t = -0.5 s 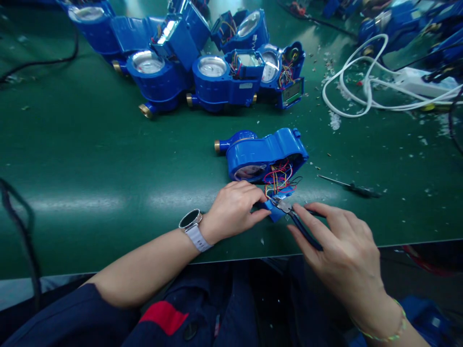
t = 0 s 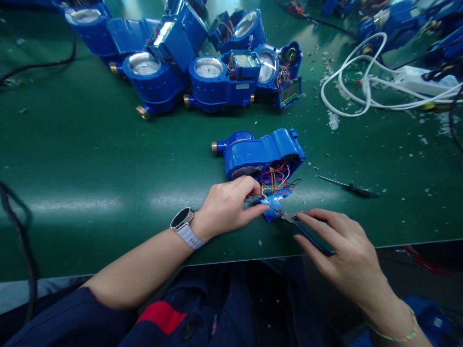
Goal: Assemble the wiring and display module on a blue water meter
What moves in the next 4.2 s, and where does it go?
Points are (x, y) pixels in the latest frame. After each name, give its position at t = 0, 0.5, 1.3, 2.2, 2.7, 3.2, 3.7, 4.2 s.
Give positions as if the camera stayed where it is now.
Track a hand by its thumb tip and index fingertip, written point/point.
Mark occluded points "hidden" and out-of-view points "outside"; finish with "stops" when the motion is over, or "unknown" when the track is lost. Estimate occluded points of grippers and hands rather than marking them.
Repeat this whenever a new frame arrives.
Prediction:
blue-handled cutting pliers: (302, 227) hidden hidden (325, 211) stops
left hand: (268, 206)/(259, 197) (268, 210)/(267, 203) (267, 206)/(266, 199) (267, 205)/(265, 197) (267, 208)/(260, 203) (260, 196)/(257, 189) (268, 200)/(261, 208) (269, 188)/(255, 199)
right hand: (298, 229)/(298, 214) (288, 214)/(286, 201) (278, 200)/(277, 202) (272, 205)/(270, 200) (275, 207)/(273, 197) (274, 211)/(277, 199) (273, 199)/(267, 192) (279, 194)/(274, 197)

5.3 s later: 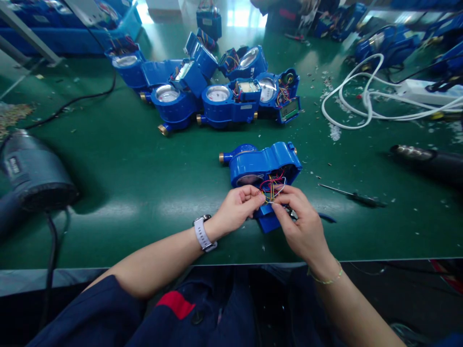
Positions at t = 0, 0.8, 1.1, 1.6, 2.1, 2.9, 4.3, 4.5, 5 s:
small blue display module: (268, 217) (269, 217) (270, 217) (267, 218) (269, 219) (272, 214) (277, 213) stops
left hand: (271, 195)/(260, 202) (273, 196)/(259, 203) (272, 196)/(259, 204) (267, 205)/(261, 202) (266, 207)/(266, 206) (266, 202)/(262, 206) (269, 205)/(268, 207) (271, 211)/(269, 211) (269, 206)/(267, 209)
right hand: (275, 202)/(272, 207) (275, 201)/(271, 205) (279, 202)/(275, 206) (278, 201)/(274, 207) (274, 201)/(271, 204) (281, 210)/(284, 194) (294, 196)/(287, 189) (281, 203)/(282, 194) (290, 196)/(284, 193)

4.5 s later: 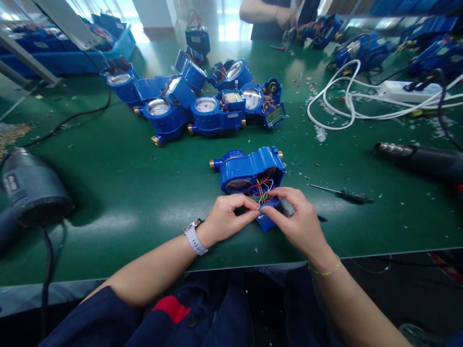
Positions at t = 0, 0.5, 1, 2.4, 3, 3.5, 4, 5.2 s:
small blue display module: (267, 216) (266, 215) (266, 214) (263, 219) (259, 214) (259, 215) (256, 213) (256, 213)
left hand: (260, 213)/(258, 213) (258, 208)/(257, 211) (259, 208)/(258, 210) (264, 215)/(268, 207) (259, 207)/(259, 192) (258, 199)/(258, 190) (251, 199)/(251, 198) (249, 199)/(248, 199)
right hand: (269, 204)/(270, 196) (278, 197)/(273, 195) (276, 195)/(274, 197) (272, 194)/(266, 196) (272, 197)/(269, 202) (280, 188)/(278, 192) (270, 194)/(269, 197) (308, 198)/(314, 193)

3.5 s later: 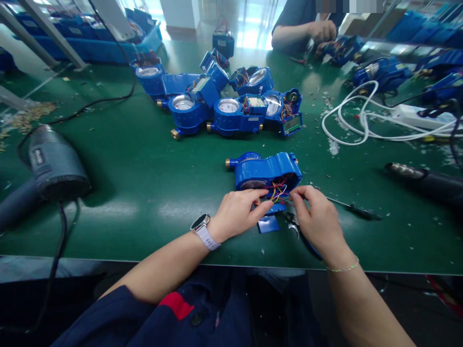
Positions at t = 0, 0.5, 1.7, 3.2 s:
left hand: (271, 202)/(270, 194) (263, 201)/(263, 200) (262, 200)/(260, 200) (267, 207)/(266, 209)
right hand: (293, 194)/(291, 197) (284, 198)/(282, 201) (321, 206)/(327, 202) (272, 207)/(279, 207)

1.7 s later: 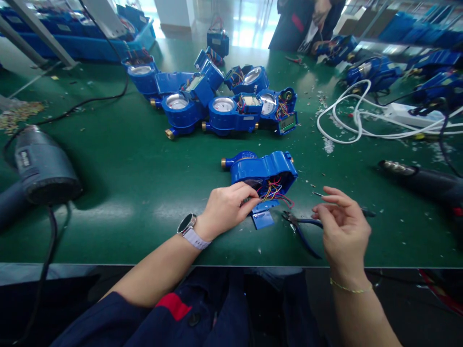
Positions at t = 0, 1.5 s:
left hand: (258, 200)/(256, 199) (263, 207)/(262, 208)
right hand: (316, 204)/(322, 200) (268, 206)/(275, 206)

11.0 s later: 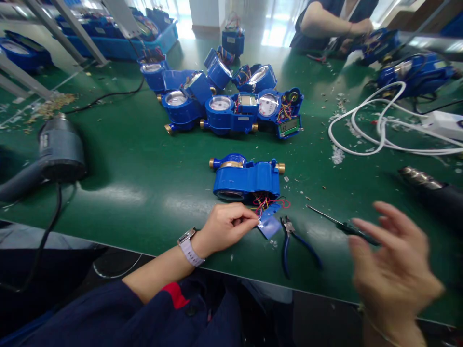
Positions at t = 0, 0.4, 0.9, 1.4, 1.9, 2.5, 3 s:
left hand: (257, 220)/(257, 222) (257, 221)/(256, 224) (250, 220)/(246, 224) (254, 221)/(254, 224) (248, 218)/(248, 220) (254, 215)/(253, 219) (255, 221)/(251, 218)
right hand: (323, 229)/(323, 219) (262, 219)/(258, 218) (263, 219)/(261, 220) (262, 220)/(259, 221) (267, 219)/(267, 215) (258, 223)/(260, 219) (257, 226)/(257, 222)

